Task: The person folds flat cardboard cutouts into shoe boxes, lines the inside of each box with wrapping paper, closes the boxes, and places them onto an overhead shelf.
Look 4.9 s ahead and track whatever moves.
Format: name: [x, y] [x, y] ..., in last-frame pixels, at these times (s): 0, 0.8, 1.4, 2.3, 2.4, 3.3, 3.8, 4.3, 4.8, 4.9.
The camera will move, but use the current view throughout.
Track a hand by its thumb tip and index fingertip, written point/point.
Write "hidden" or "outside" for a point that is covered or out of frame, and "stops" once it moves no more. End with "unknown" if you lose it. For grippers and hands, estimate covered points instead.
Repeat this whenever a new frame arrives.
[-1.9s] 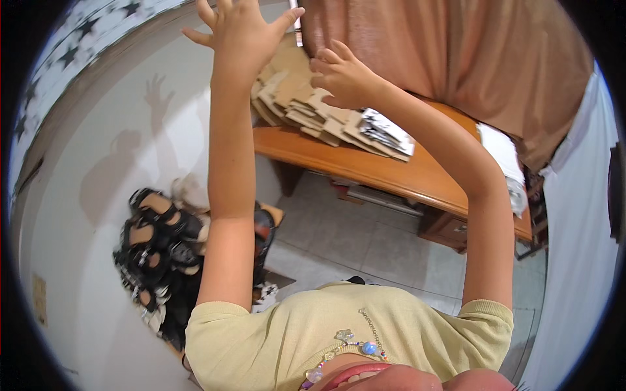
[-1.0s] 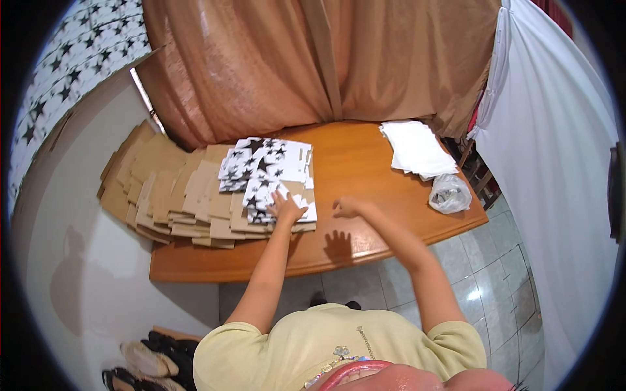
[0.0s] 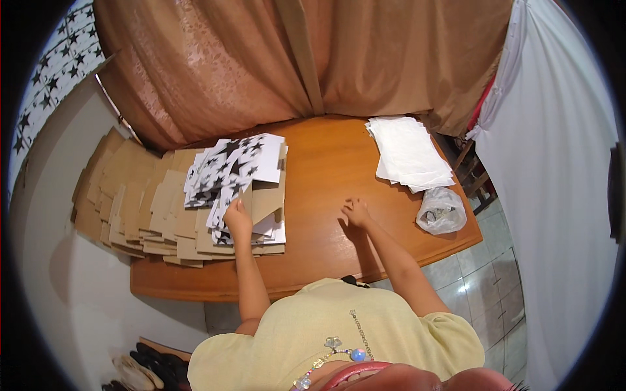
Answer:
star-patterned cardboard shoe box: [249, 181] [310, 177] [335, 200] [336, 205] [338, 207] [339, 209] [339, 211] [334, 210] stops
left hand: [240, 201]/[241, 200] [279, 190]/[284, 180] [271, 217]/[270, 212] [325, 232]/[288, 207] [327, 238]/[290, 205] [330, 242]/[310, 208] [342, 251]/[328, 204] [335, 239]/[313, 208] [291, 216]/[276, 212] [315, 217]/[305, 207]
right hand: [341, 209]/[346, 200] [368, 194]/[375, 196] [404, 190]/[406, 188] [385, 194]/[390, 172] [386, 194]/[389, 169] [390, 197]/[394, 185] [406, 194]/[401, 190] [363, 206]/[371, 180] [359, 206]/[374, 182] [358, 206]/[374, 183]

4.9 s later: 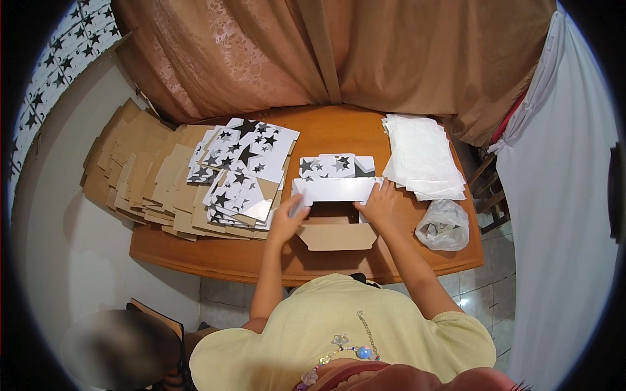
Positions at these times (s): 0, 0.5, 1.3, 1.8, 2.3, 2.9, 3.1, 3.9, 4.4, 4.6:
star-patterned cardboard shoe box: [335, 201] [335, 200] [336, 198] [336, 196] [335, 198] [324, 164] [322, 183] [341, 186] [344, 180] [344, 179]
left hand: [307, 210]/[300, 197] [336, 223]/[324, 212] [318, 207]/[314, 202] [318, 207]/[304, 185] [300, 211]/[297, 215] [341, 207]/[325, 186] [354, 227]/[360, 221] [313, 208]/[297, 193] [358, 215]/[353, 207] [357, 215]/[353, 211]
right hand: [358, 204]/[379, 183] [356, 202]/[377, 176] [362, 186]/[379, 177] [359, 202]/[379, 179] [367, 189]/[385, 178] [383, 187]/[380, 186] [380, 197]/[379, 196] [397, 190]/[397, 188] [412, 182]/[412, 172] [410, 184]/[411, 179]

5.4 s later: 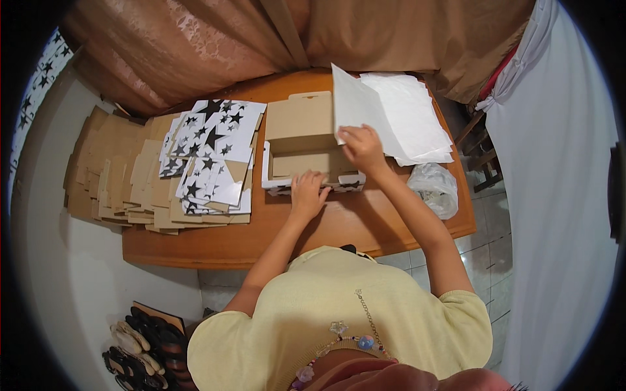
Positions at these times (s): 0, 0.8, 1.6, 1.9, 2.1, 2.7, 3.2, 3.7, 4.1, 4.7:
star-patterned cardboard shoe box: [311, 156] [308, 177] [308, 177] [308, 177] [308, 177] [306, 177] [309, 174] stops
white wrapping paper sheet: [364, 115] [306, 163] [304, 153] [310, 154] [311, 154] [308, 157] [311, 156] [314, 157] [311, 162] [311, 162]
left hand: [328, 189]/[324, 175] [259, 202]/[264, 198] [314, 187]/[315, 183] [313, 195]/[308, 195] [313, 200]/[302, 195] [312, 218]/[317, 204] [308, 208]/[312, 206] [313, 218]/[310, 200] [320, 217]/[324, 199] [358, 215]/[359, 189]
right hand: [346, 144]/[342, 135] [277, 199]/[277, 197] [306, 187]/[312, 189] [308, 196]/[330, 201] [313, 188]/[328, 187] [316, 190]/[327, 194] [314, 197]/[316, 193] [316, 189]/[320, 188] [369, 175]/[365, 169] [416, 196]/[419, 194]

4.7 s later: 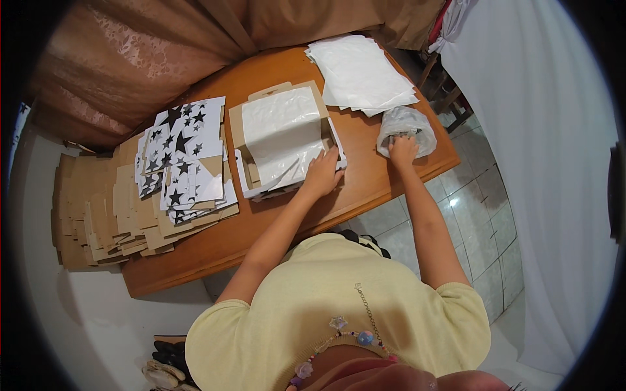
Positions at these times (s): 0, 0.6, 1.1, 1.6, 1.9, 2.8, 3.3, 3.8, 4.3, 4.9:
star-patterned cardboard shoe box: [288, 149] [316, 148] [320, 147] [319, 147] [319, 147] [319, 147] [319, 147] [321, 145] [320, 145] [302, 141]
white wrapping paper sheet: [284, 137] [284, 137] [284, 137] [314, 135] [319, 134] [314, 156] [309, 157] [303, 167] [291, 164] [291, 164]
small sachet: [401, 140] [399, 141] [349, 133] hidden hidden hidden hidden hidden hidden hidden
left hand: [342, 173]/[335, 149] [367, 182]/[367, 158] [302, 167]/[300, 155] [288, 128]/[281, 116] [292, 125]/[273, 107] [289, 150]/[283, 137] [298, 162]/[289, 146] [318, 187]/[318, 180] [320, 190]/[325, 176] [301, 172]/[303, 158]
right hand: [392, 143]/[395, 140] [398, 138]/[397, 137] [342, 135]/[342, 125] [344, 118]/[363, 105] [350, 119]/[363, 107] [366, 141]/[356, 139] [332, 158]/[325, 147] [329, 151]/[324, 140] [352, 114]/[365, 100] [346, 119]/[354, 103]

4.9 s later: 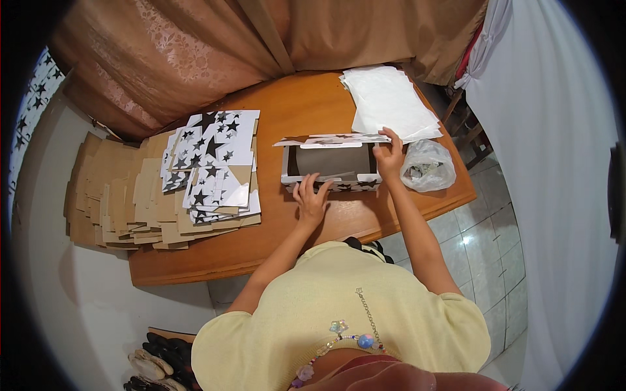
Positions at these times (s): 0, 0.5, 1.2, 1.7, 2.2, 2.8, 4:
star-patterned cardboard shoe box: [331, 163] [331, 162] [333, 161] [333, 162] [332, 162] [329, 162] [310, 221]
left hand: [326, 192]/[330, 180] [331, 199]/[327, 183] [324, 208]/[331, 191] [314, 192]/[319, 177] [314, 190]/[319, 178] [327, 185]/[326, 177] [321, 249]/[302, 243]
right hand: [375, 147]/[384, 132] [361, 176]/[368, 167] [360, 180]/[363, 169] [349, 190]/[351, 178] [337, 184]/[334, 179] [334, 181]/[332, 177] [358, 242]/[344, 218]

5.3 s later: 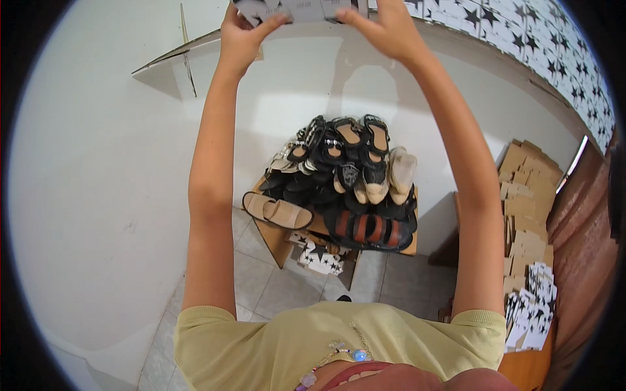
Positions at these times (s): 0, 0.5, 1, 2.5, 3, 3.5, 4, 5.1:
star-patterned cardboard shoe box: [301, 10] outside outside hidden hidden hidden hidden hidden
star-patterned cardboard shoe box: [536, 305] [536, 305] [536, 305] [536, 305] [527, 321] [529, 323] [562, 337] [505, 385]
left hand: [282, 17]/[261, 0] outside outside [509, 315]/[521, 302] [494, 344]/[510, 337] [515, 336]/[515, 332] [556, 307]/[548, 317] [506, 337]/[509, 325]
right hand: [344, 10]/outside outside outside [527, 333]/[537, 325] [541, 361]/[547, 359] [517, 371]/[519, 373] [535, 389]/outside outside

